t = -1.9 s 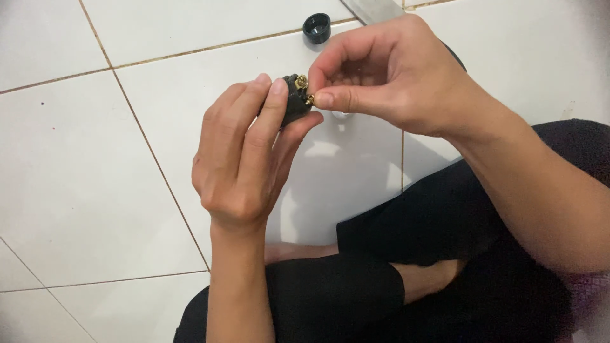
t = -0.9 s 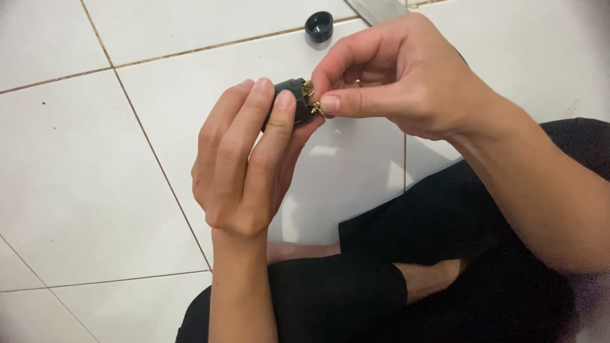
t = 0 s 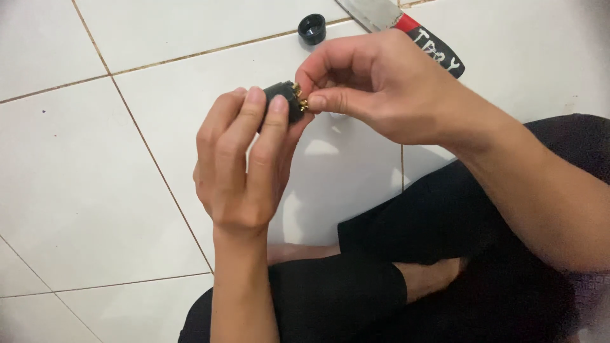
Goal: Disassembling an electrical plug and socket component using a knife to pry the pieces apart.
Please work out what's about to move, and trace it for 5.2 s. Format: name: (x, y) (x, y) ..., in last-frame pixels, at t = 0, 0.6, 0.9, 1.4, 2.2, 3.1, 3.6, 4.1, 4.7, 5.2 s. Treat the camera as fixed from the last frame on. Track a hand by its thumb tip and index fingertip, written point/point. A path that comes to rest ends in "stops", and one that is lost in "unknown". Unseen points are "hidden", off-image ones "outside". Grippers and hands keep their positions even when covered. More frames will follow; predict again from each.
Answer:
black lamp socket with brass terminals: (283, 103) (284, 103) (280, 106) (269, 106) (277, 109) (283, 115) (286, 115) stops
left hand: (304, 99)/(281, 98) (314, 115)/(262, 83) (310, 119)/(256, 97) (299, 103)/(257, 100) (298, 103)/(275, 100) (267, 127)/(253, 98) (274, 140)/(267, 96) (270, 136)/(271, 85) (313, 138)/(275, 83) (306, 138)/(279, 83)
right hand: (310, 103)/(299, 94) (306, 108)/(309, 98) (304, 122)/(309, 106) (309, 116)/(312, 108) (311, 117)/(305, 103) (309, 107)/(320, 82) (315, 116)/(324, 91) (312, 118)/(325, 93) (316, 117)/(329, 93) (316, 122)/(329, 93)

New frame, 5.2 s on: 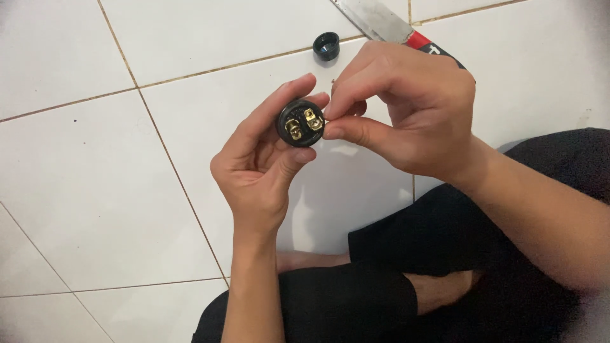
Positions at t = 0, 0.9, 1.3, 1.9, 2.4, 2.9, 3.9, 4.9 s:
black lamp socket with brass terminals: (301, 123) (298, 119) (298, 120) (302, 125) (302, 124) (304, 126) (287, 128) (288, 203)
left hand: (316, 147)/(292, 96) (321, 149)/(290, 103) (323, 149)/(291, 112) (320, 147)/(293, 104) (322, 150)/(294, 102) (323, 151)/(295, 100) (255, 135)/(316, 114) (270, 179)/(310, 214)
right hand: (325, 132)/(338, 106) (325, 131)/(336, 108) (326, 132)/(337, 109) (325, 133)/(340, 109) (325, 134)/(338, 108) (328, 135)/(339, 108) (320, 135)/(332, 116) (361, 104)/(355, 120)

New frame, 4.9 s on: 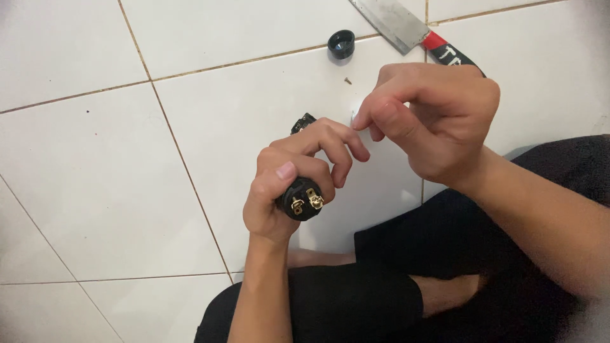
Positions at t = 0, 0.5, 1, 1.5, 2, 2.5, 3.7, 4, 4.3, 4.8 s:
black lamp socket with brass terminals: (301, 198) (301, 197) (305, 197) (305, 194) (304, 193) (305, 193) (320, 110) (323, 110) (330, 119) (336, 134)
left hand: (285, 173)/(321, 211) (287, 174)/(320, 212) (293, 166)/(323, 215) (294, 165)/(324, 214) (294, 163)/(322, 212) (295, 159)/(323, 213) (286, 103)/(359, 107) (285, 101)/(351, 142) (288, 108)/(350, 150) (293, 124)/(363, 161)
right hand: (379, 100)/(370, 117) (375, 98)/(370, 118) (374, 101)/(367, 118) (368, 110)/(363, 124) (362, 114)/(359, 125) (361, 113)/(362, 123) (333, 109)/(315, 81) (337, 112)/(317, 85) (348, 121)/(322, 89) (365, 143)/(329, 108)

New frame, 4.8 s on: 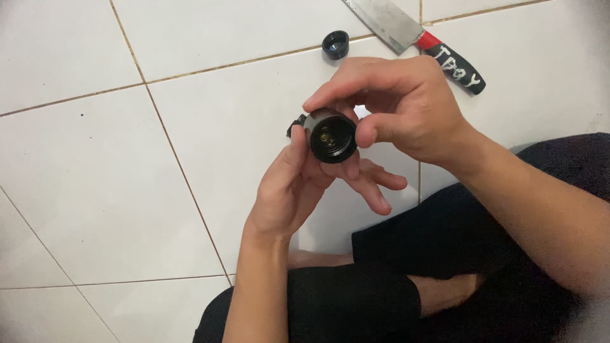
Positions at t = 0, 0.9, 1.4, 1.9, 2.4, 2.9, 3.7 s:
black lamp socket with brass terminals: (331, 135) (333, 146) (334, 140) (336, 150) (316, 131) (292, 116) (299, 122)
left hand: (288, 126)/(359, 163) (289, 133)/(355, 144) (289, 137)/(368, 164) (289, 135)/(363, 136) (285, 134)/(335, 120) (314, 136)/(284, 98) (307, 112)/(300, 104)
right hand: (359, 144)/(323, 110) (369, 150)/(322, 120) (363, 134)/(323, 119) (375, 153)/(318, 122) (346, 148)/(309, 101) (329, 127)/(325, 111) (320, 110)/(321, 96)

